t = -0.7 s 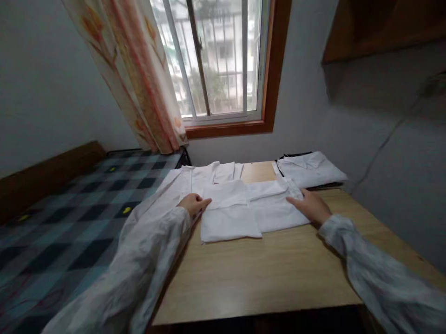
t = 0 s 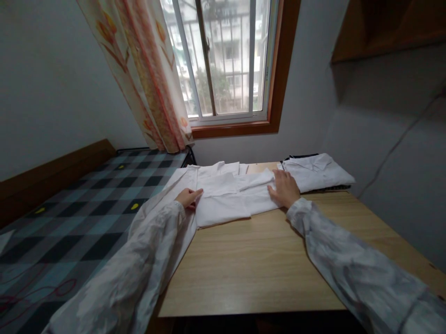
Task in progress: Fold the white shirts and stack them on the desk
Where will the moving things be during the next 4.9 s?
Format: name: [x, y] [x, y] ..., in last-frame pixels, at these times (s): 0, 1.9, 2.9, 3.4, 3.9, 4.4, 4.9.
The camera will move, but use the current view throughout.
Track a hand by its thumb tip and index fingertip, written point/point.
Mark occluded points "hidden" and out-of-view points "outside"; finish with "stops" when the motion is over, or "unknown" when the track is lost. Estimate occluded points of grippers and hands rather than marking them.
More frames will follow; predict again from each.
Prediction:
white collared shirt: [240, 197] [264, 192] [262, 194] [262, 192] [261, 193] [261, 193] [265, 197]
left hand: [205, 189]/[196, 194] [252, 203]/[251, 189] [262, 218]/[261, 194] [246, 216]/[249, 212] [243, 219]/[248, 213] [248, 213]/[255, 209] [245, 197]/[249, 198]
right hand: [267, 186]/[269, 172] [282, 191]/[279, 181] [281, 193]/[273, 182] [279, 214]/[269, 199] [278, 220]/[268, 203] [273, 220]/[267, 211] [280, 209]/[275, 187]

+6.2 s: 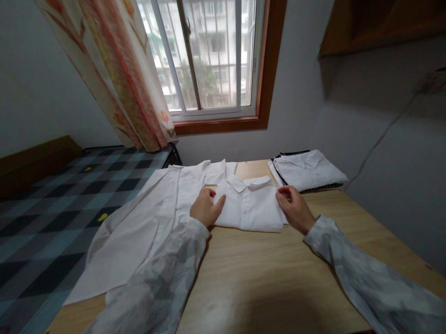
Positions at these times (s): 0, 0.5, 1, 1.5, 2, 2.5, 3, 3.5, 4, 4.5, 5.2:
left hand: [223, 196]/[216, 196] [223, 193]/[217, 194] [221, 192]/[217, 194] [216, 192]/[214, 193] [215, 197]/[216, 196] [219, 211]/[215, 218] [219, 201]/[217, 205] [215, 201]/[215, 202] [219, 200]/[216, 210] [221, 202]/[218, 212] [216, 203]/[212, 215]
right hand: [277, 193]/[277, 192] [271, 203]/[271, 205] [271, 191]/[275, 200] [271, 202]/[274, 207] [275, 204]/[282, 209] [275, 200]/[282, 209] [277, 195]/[281, 193] [272, 200]/[281, 208] [277, 194]/[284, 204] [269, 203]/[281, 213] [271, 213]/[273, 208]

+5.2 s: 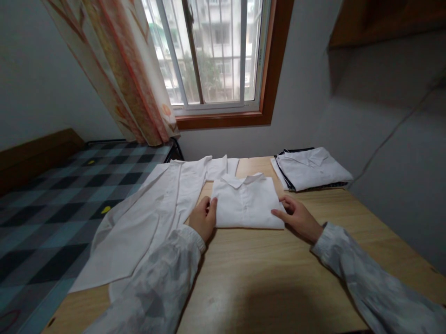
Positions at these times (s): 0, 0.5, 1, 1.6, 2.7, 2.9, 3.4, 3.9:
left hand: [216, 199]/[212, 211] [227, 209]/[222, 211] [224, 198]/[225, 193] [232, 203]/[226, 186] [231, 203]/[224, 187] [231, 206]/[233, 191] [253, 185]/[247, 185] [247, 186]/[245, 186]
right hand: [272, 210]/[274, 206] [273, 207]/[279, 210] [271, 201]/[268, 196] [257, 206]/[258, 186] [264, 176]/[259, 168] [258, 182]/[250, 178] [260, 180]/[253, 182] [252, 173]/[255, 179]

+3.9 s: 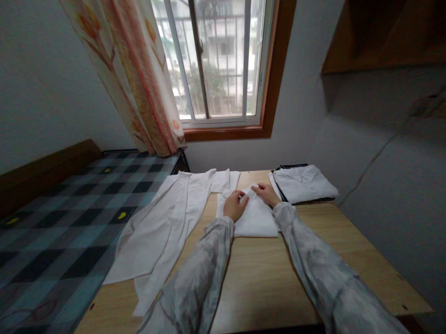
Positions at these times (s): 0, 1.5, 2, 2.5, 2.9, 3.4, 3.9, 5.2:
white collared shirt: [251, 214] [243, 216] [249, 221] [247, 223] [246, 222] [247, 219] [249, 225] hidden
left hand: [247, 198]/[246, 198] [227, 207]/[222, 201] [229, 205]/[222, 205] [219, 210]/[217, 215] [221, 223]/[220, 224] [220, 217]/[218, 221] [231, 216]/[228, 217] [236, 217]/[235, 216]
right hand: [253, 187]/[255, 191] [259, 207]/[265, 194] [268, 209]/[268, 201] [273, 218]/[276, 222] [271, 218]/[275, 221] [269, 218]/[273, 213] [267, 215]/[265, 214] unknown

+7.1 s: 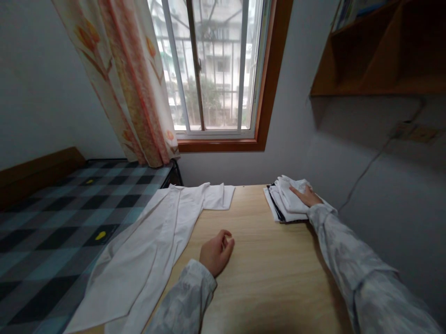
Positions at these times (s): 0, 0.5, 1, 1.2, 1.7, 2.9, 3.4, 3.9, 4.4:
white button-up shirt: [147, 244] [147, 244] [147, 244] [147, 244] [155, 245] [176, 263] [217, 258] [220, 259] [220, 255]
left hand: [232, 240]/[231, 238] [233, 240]/[231, 239] [232, 240]/[232, 241] [230, 238]/[230, 239] [175, 235]/[160, 232] [188, 246]/[184, 249] [189, 250]/[185, 241] [210, 227]/[207, 225] [225, 209]/[224, 210]
right hand: [290, 188]/[303, 183] [285, 191]/[300, 184] [278, 198]/[287, 189] [262, 220]/[261, 205] [251, 232]/[248, 221] [239, 221]/[242, 225] [271, 228]/[275, 232] [260, 196]/[264, 195] [268, 187]/[266, 187]

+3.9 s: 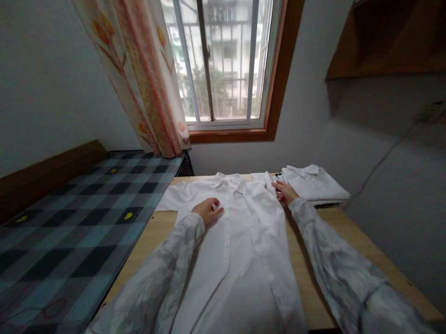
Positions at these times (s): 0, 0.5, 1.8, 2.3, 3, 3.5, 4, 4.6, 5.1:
white button-up shirt: [233, 234] [234, 231] [234, 232] [232, 232] [228, 222] stops
left hand: [223, 209]/[220, 207] [236, 194]/[235, 195] [233, 192]/[233, 195] [233, 189]/[233, 191] [224, 183]/[226, 176] [231, 187]/[230, 189] [231, 185]/[232, 190] [233, 189]/[232, 190] [233, 189]/[232, 189]
right hand: [270, 182]/[274, 181] [278, 173]/[276, 173] unknown

